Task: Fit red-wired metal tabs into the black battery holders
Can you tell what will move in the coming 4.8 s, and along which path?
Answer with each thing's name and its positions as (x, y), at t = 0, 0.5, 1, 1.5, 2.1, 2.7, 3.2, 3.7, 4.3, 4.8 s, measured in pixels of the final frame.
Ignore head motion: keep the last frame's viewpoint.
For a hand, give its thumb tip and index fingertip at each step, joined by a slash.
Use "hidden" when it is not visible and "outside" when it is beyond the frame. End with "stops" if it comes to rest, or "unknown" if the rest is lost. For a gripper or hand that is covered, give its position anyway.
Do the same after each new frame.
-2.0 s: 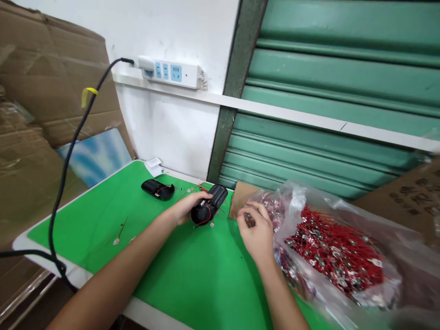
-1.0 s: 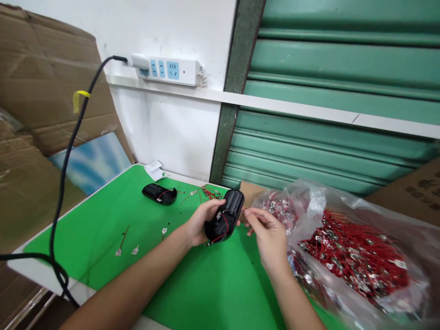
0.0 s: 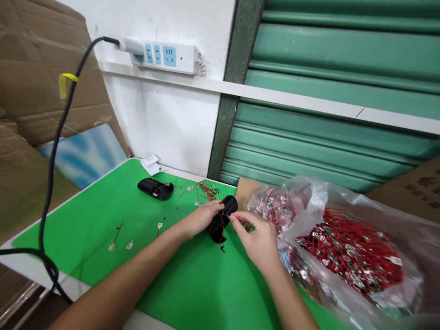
left hand: (224, 205)/(229, 212) (225, 204)/(232, 209) (225, 204)/(232, 208) (225, 203)/(232, 207) (225, 204)/(233, 208) (225, 204)/(233, 207) (225, 210)/(229, 204) (231, 216)/(233, 203) stops
right hand: (234, 216)/(230, 218) (233, 216)/(230, 218) (233, 215)/(229, 218) (233, 216)/(229, 219) (235, 217)/(231, 220) (232, 217)/(228, 219) (231, 215)/(226, 215) (230, 218)/(237, 194) (228, 219)/(237, 198) (228, 218)/(237, 198)

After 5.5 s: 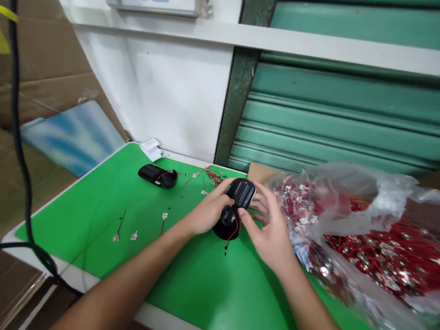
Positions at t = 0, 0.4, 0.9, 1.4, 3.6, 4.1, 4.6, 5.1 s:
black battery holder: (157, 176) (157, 176) (157, 176) (157, 176) (157, 176) (157, 176) (160, 173) (236, 175)
left hand: (234, 203)/(245, 182) (236, 205)/(249, 181) (236, 206)/(246, 180) (246, 210)/(249, 185) unknown
right hand: (241, 206)/(252, 181) (241, 208)/(254, 182) (240, 211)/(250, 179) (249, 212)/(252, 182) (235, 218)/(222, 204) (235, 225)/(219, 222) (231, 221)/(221, 200) (223, 219)/(243, 185)

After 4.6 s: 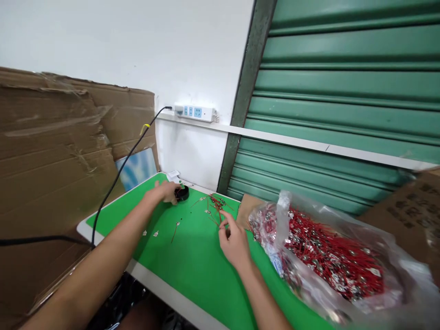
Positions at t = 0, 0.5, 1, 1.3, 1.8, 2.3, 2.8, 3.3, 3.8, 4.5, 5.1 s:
black battery holder: (180, 192) (228, 195) (231, 210) (229, 218) (233, 217) (232, 216) (228, 215) (230, 216) (230, 216) (230, 211) (233, 218)
left hand: (176, 205)/(182, 191) (240, 191)/(233, 196) (222, 211)/(226, 213) (233, 209)/(234, 221) (231, 218)/(237, 209) (231, 215)/(236, 208) (228, 214)/(234, 206) (229, 217)/(238, 206) (229, 217)/(237, 207) (229, 220)/(234, 205) (232, 217)/(237, 202)
right hand: (224, 227)/(218, 213) (217, 220)/(233, 203) (247, 209)/(245, 209) (244, 211)/(246, 209) (240, 210)/(245, 217) (239, 215)/(237, 211) (234, 218)/(238, 203) (236, 219)/(239, 204) (235, 218)/(238, 207) (232, 219)/(231, 212) (237, 217)/(247, 202)

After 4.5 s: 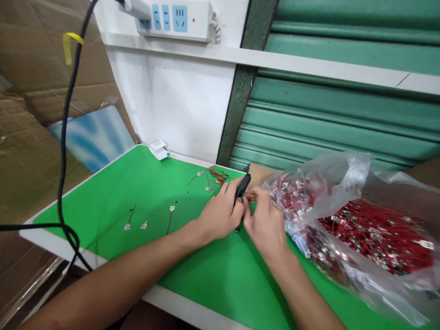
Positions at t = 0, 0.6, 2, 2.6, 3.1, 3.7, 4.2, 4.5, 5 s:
black battery holder: (243, 189) (249, 198) (246, 201) (215, 169) (220, 178) (226, 188) (226, 186) (229, 187) (236, 194)
red-wired metal tab: hidden hidden hidden (228, 204) (227, 202) (236, 199) (246, 196) (253, 195) (254, 192)
left hand: (242, 200)/(245, 179) (248, 197)/(250, 175) (244, 199)/(254, 188) (216, 165)/(219, 162) unknown
right hand: (247, 198)/(245, 190) (254, 196)/(265, 174) (243, 201)/(255, 182) (243, 200)/(241, 191) (230, 202)/(229, 193) (242, 203)/(240, 190) (246, 202)/(241, 190) (257, 190)/(263, 184) (257, 190)/(252, 193)

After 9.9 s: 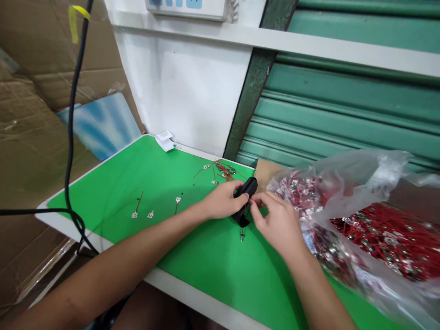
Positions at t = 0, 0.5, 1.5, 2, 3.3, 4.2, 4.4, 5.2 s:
left hand: (247, 195)/(251, 193) (247, 191)/(251, 193) (246, 195)/(248, 197) (248, 185)/(244, 193) (252, 190)/(248, 197) (251, 189)/(248, 196) (251, 190)/(247, 197) (255, 198)/(255, 189)
right hand: (253, 201)/(252, 204) (253, 198)/(251, 202) (250, 201)/(247, 207) (254, 199)/(253, 203) (253, 201)/(252, 206) (252, 200)/(250, 205) (252, 200)/(248, 206) (254, 200)/(263, 172)

